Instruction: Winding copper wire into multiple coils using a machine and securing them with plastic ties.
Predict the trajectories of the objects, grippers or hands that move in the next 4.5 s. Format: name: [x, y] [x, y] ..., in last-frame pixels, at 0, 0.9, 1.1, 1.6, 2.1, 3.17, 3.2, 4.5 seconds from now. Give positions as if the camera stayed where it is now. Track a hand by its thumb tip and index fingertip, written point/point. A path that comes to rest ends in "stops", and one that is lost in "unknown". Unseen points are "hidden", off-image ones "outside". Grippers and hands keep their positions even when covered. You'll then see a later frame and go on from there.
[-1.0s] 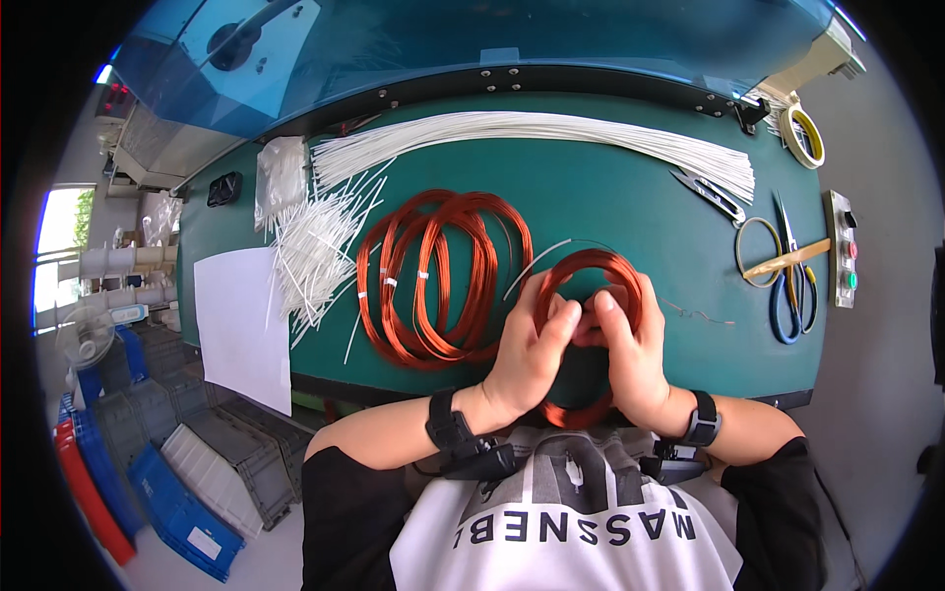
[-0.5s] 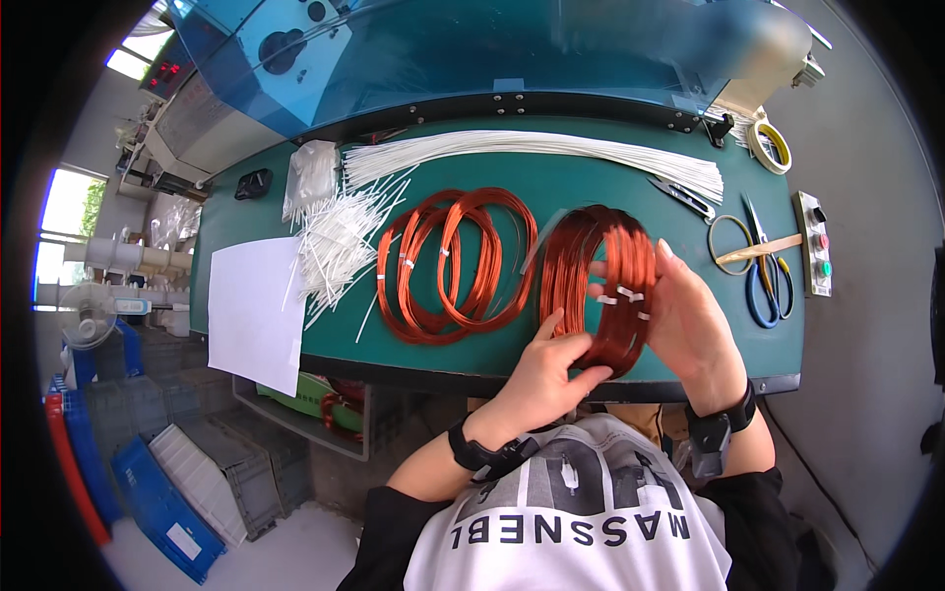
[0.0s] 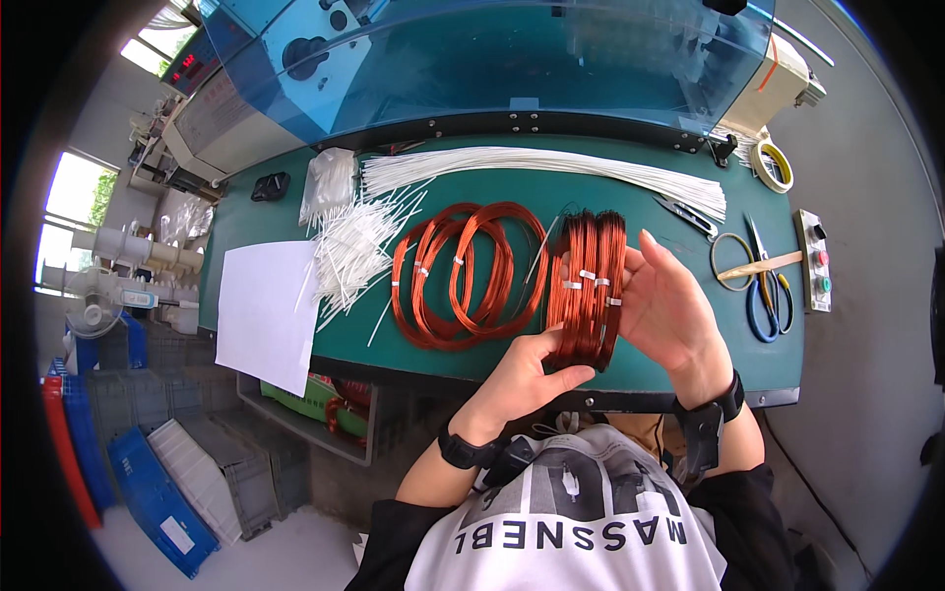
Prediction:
bunch of copper wire coils: [582, 291] [517, 283] stops
copper wire coil: [601, 291] [611, 284] [603, 286] [610, 289] [546, 293] stops
copper wire coil: [614, 293] [652, 303] [647, 310] [647, 310] [647, 310] [603, 292] stops
left hand: [588, 370]/[600, 339] [617, 340]/[618, 345] [605, 338]/[609, 347] [607, 354]/[608, 369] [517, 323]/[519, 309] [584, 351]/[595, 362] [583, 346]/[594, 361] [560, 326]/[582, 349]
right hand: [643, 233]/[594, 235] [687, 290]/[690, 264] [622, 284]/[605, 255] [615, 243]/[599, 234] [663, 304]/[670, 269] [627, 259]/[604, 236] [628, 260]/[604, 235] [626, 239]/[615, 214]

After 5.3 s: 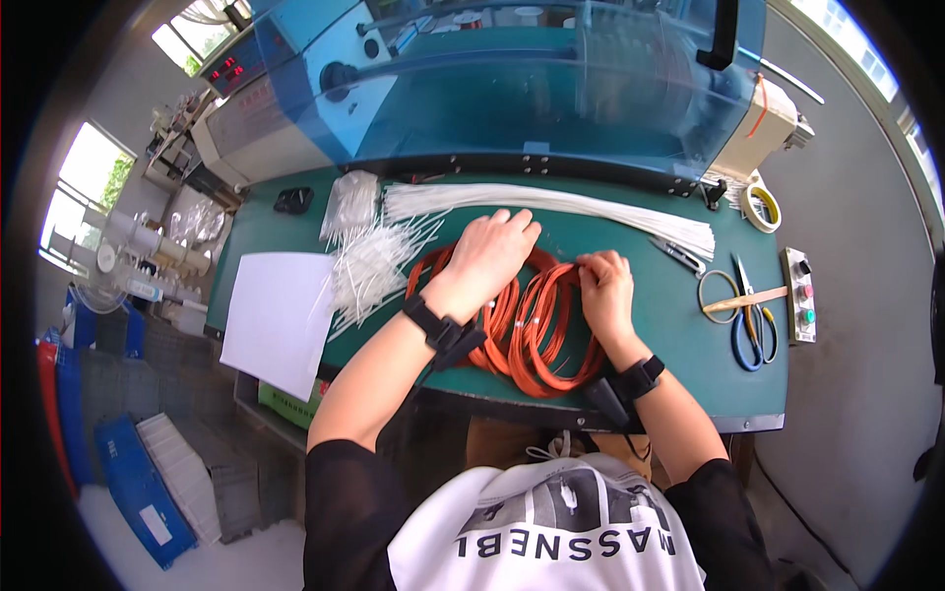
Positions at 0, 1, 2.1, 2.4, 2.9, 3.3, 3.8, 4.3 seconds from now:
copper wire coil: [447, 300] [447, 300] [451, 306] [452, 308] [518, 312] [516, 344] [368, 490] hidden
bunch of copper wire coils: [520, 315] [520, 315] [513, 311] [523, 311] [551, 323] [551, 351] [385, 479] [298, 384]
left hand: [517, 246]/[529, 229] [565, 360]/[550, 376] [434, 286]/[435, 281] [428, 305]/[420, 297] [525, 366]/[503, 319] [539, 438]/[547, 397] [392, 487]/[400, 453] [302, 388]/[295, 386]
right hand: [584, 272]/[581, 265] [592, 272]/[590, 266] [508, 266]/[487, 274] [532, 252]/[491, 277] [570, 302]/[529, 288] [557, 338]/[514, 317] [378, 501]/[348, 493] [448, 391]/[402, 360]

